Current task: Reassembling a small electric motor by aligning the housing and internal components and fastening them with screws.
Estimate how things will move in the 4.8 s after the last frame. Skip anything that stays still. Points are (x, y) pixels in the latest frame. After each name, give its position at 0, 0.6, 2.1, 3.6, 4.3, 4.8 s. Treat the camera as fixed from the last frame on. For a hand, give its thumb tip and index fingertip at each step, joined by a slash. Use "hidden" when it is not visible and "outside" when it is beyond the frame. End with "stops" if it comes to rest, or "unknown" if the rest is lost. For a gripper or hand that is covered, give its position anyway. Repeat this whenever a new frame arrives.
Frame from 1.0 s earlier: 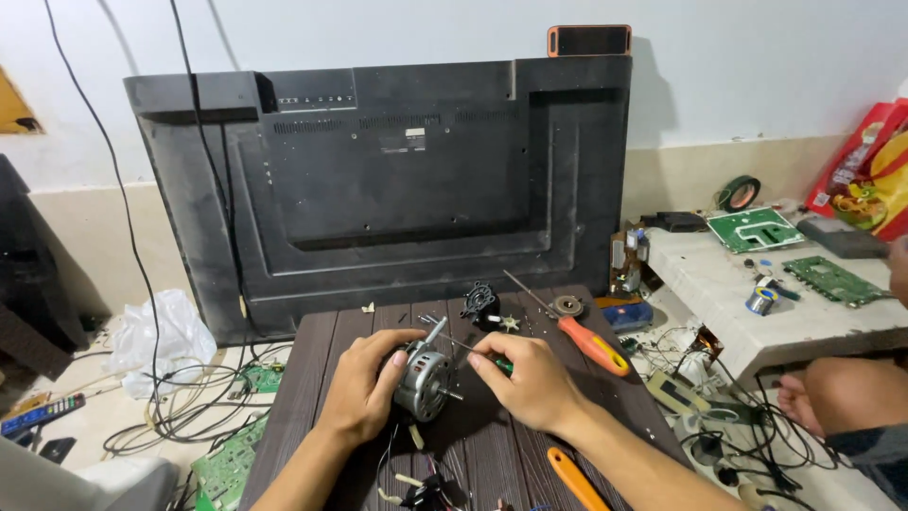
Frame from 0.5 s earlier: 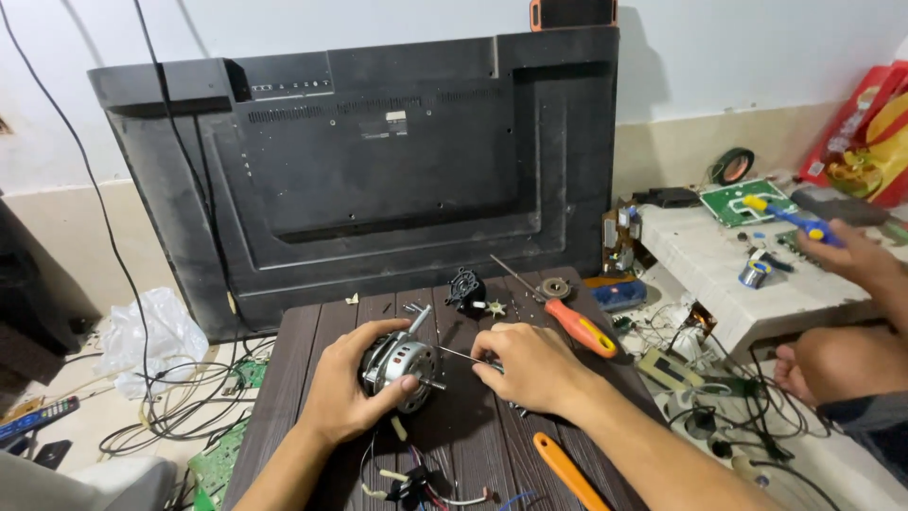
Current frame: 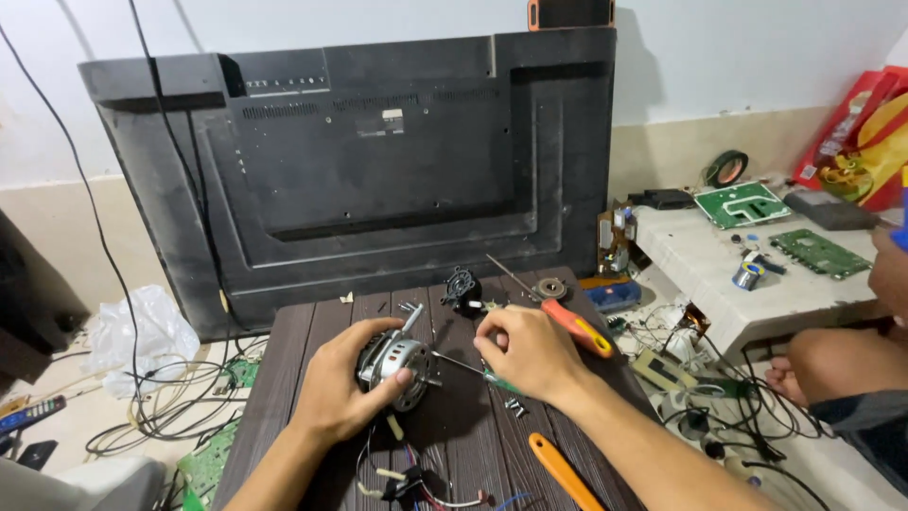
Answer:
black plastic gearbox housing: (463, 291) (463, 291) (462, 369) (436, 372) (434, 374) (435, 366)
left hand: (411, 376)/(401, 327) (407, 371)/(397, 325) (402, 362)/(391, 318) (381, 360)/(392, 316) (374, 362)/(392, 319) (374, 361)/(389, 320)
right hand: (487, 344)/(488, 345) (497, 327)/(494, 315) (455, 401)/(445, 338) (444, 406)/(424, 348) (441, 406)/(433, 363) (443, 393)/(432, 360)

